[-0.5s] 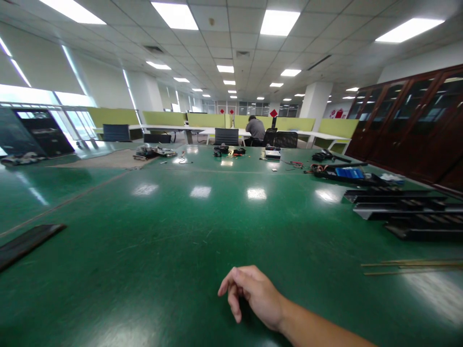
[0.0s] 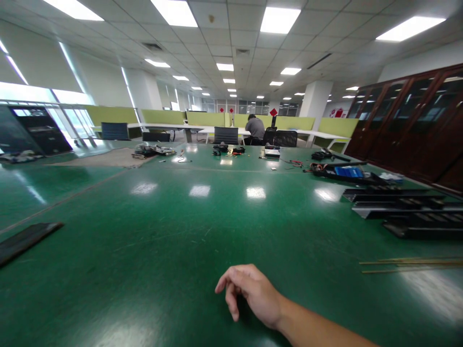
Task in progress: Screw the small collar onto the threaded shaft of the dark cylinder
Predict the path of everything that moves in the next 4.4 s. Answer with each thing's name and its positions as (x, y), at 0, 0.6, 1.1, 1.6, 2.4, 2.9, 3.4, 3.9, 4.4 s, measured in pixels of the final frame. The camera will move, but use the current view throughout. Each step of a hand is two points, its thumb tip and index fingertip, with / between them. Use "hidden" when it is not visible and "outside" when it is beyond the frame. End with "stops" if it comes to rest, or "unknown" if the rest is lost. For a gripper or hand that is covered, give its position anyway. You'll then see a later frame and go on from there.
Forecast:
dark metal cylinder with threaded shaft: hidden (178, 250) (209, 274) (213, 286) (213, 288) (212, 288) (210, 286) (209, 284) (207, 283)
small metal collar: hidden (183, 248) (217, 273) (221, 285) (221, 287) (222, 287) (223, 286) stops
right hand: (230, 266)/(217, 292) (219, 289)/(228, 298) (234, 290)/(226, 263) (227, 295)/(222, 285) (227, 293)/(226, 293) (227, 293)/(226, 294) (227, 291)/(227, 292) stops

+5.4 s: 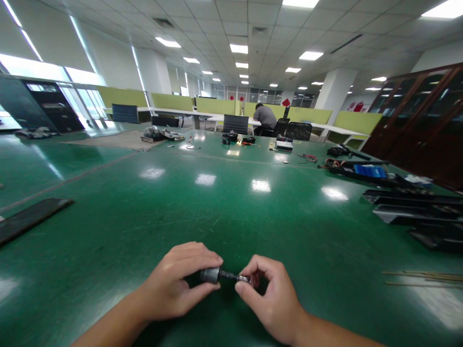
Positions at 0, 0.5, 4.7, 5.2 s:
right hand: (239, 284)/(242, 285) (240, 283)/(245, 285) (221, 335)/(210, 307) (219, 346)/(209, 309)

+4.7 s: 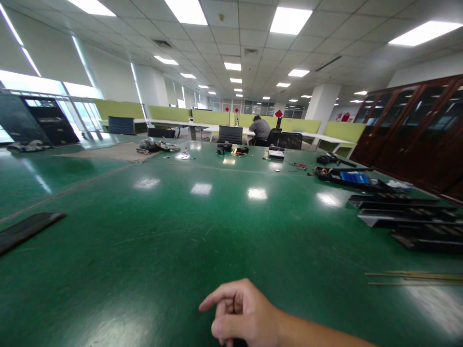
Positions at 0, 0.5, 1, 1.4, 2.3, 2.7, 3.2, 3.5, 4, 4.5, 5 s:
dark metal cylinder with threaded shaft: hidden hidden (137, 224) (211, 280) (212, 293) (212, 295) (211, 296) (210, 294) (208, 292) (207, 289) (205, 285)
small metal collar: hidden hidden hidden (217, 279) (221, 291) (220, 294) (219, 294) (221, 294) (222, 292) (224, 289) (225, 287)
right hand: (208, 336)/(199, 313) (206, 346)/(199, 314) (227, 282)/(227, 272) (247, 299)/(241, 262) (224, 301)/(221, 292) (222, 302)/(223, 296) (221, 303)/(225, 299) (223, 301)/(226, 299) (223, 299)/(228, 297) (225, 295)/(229, 294) (226, 293)/(229, 292)

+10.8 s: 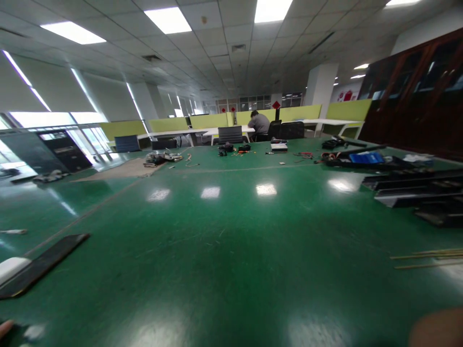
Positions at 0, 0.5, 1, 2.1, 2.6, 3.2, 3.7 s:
dark metal cylinder with threaded shaft: hidden hidden (169, 246) (242, 291) stops

